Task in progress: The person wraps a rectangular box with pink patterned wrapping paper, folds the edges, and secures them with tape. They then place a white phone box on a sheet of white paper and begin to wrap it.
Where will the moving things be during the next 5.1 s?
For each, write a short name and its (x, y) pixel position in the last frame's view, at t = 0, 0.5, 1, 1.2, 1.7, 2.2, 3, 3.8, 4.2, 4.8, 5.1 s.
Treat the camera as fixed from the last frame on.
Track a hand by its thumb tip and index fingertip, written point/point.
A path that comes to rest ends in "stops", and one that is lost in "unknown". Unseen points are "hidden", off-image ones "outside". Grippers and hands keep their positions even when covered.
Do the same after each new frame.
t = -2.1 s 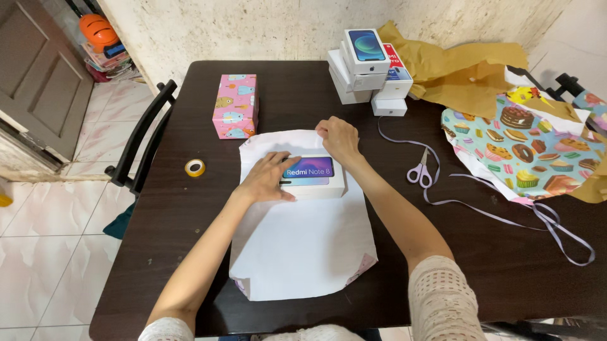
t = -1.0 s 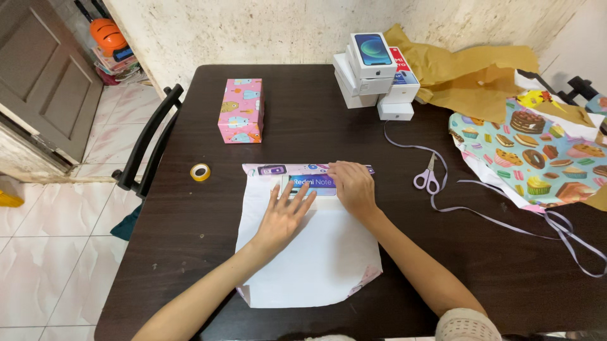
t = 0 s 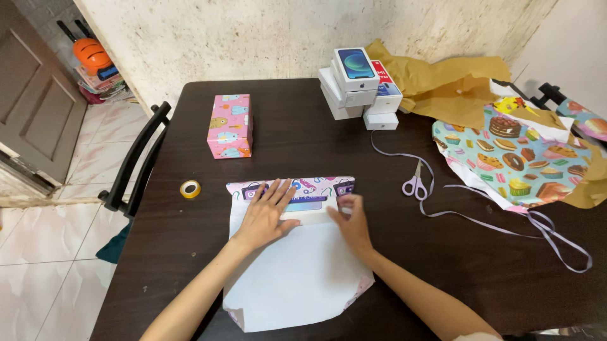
white Redmi Note phone box: (306, 208) (306, 208) (291, 213) stops
left hand: (299, 224)/(292, 186) (297, 224)/(292, 187) (296, 223)/(293, 189) (295, 223)/(293, 190) (295, 222)/(292, 191) (295, 223)/(292, 191) (295, 223)/(292, 191) (229, 171)/(218, 173) (237, 190)/(229, 184) (249, 205)/(242, 181) (196, 186)/(193, 172)
right hand: (329, 210)/(344, 199) (322, 221)/(334, 203) (350, 192)/(348, 195) (350, 194)/(356, 201) (362, 188)/(366, 197) (352, 188)/(359, 182) (358, 196)/(357, 195) (306, 221)/(299, 195) stops

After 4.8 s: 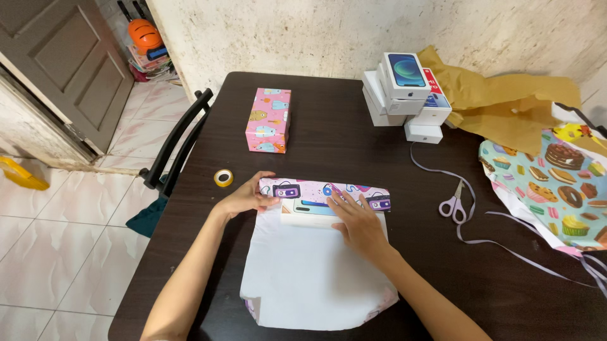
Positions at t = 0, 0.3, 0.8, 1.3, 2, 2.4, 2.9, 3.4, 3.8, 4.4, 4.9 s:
yellow tape roll: (223, 177) (223, 177) (223, 177) (244, 160) (328, 186) (332, 191) (334, 193) (336, 194) (337, 194) (335, 196) (333, 197)
left hand: (279, 202)/(274, 176) (231, 176)/(228, 161) (241, 186)/(207, 167) (251, 172)/(224, 139) (326, 200)/(322, 164) (327, 203)/(332, 176) (329, 199)/(334, 181) (332, 200)/(337, 184) (332, 201)/(338, 189) (327, 198)/(326, 173) (327, 194)/(331, 185)
right hand: (335, 226)/(330, 199) (334, 227)/(329, 200) (334, 225)/(329, 199) (333, 227)/(328, 200) (328, 219)/(341, 192) (333, 202)/(340, 202) (333, 204)/(341, 201) (333, 205)/(341, 203) (333, 203)/(342, 201) (342, 203)/(348, 177) (335, 210)/(337, 184)

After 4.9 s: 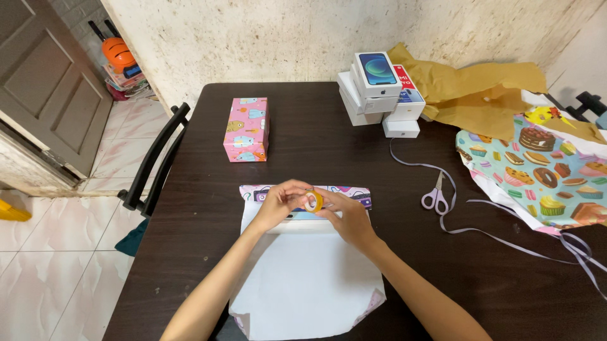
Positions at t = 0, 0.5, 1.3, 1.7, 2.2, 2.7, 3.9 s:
left hand: (307, 198)/(311, 189) (305, 196)/(308, 193) (311, 197)/(309, 197) (311, 196)/(309, 199) (311, 195)/(307, 200) (312, 197)/(308, 201) (311, 209)/(315, 205)
right hand: (316, 214)/(316, 188) (314, 216)/(317, 192) (320, 208)/(318, 191) (315, 213)/(323, 200) (316, 212)/(324, 209) (318, 215)/(325, 206) (310, 221)/(322, 189)

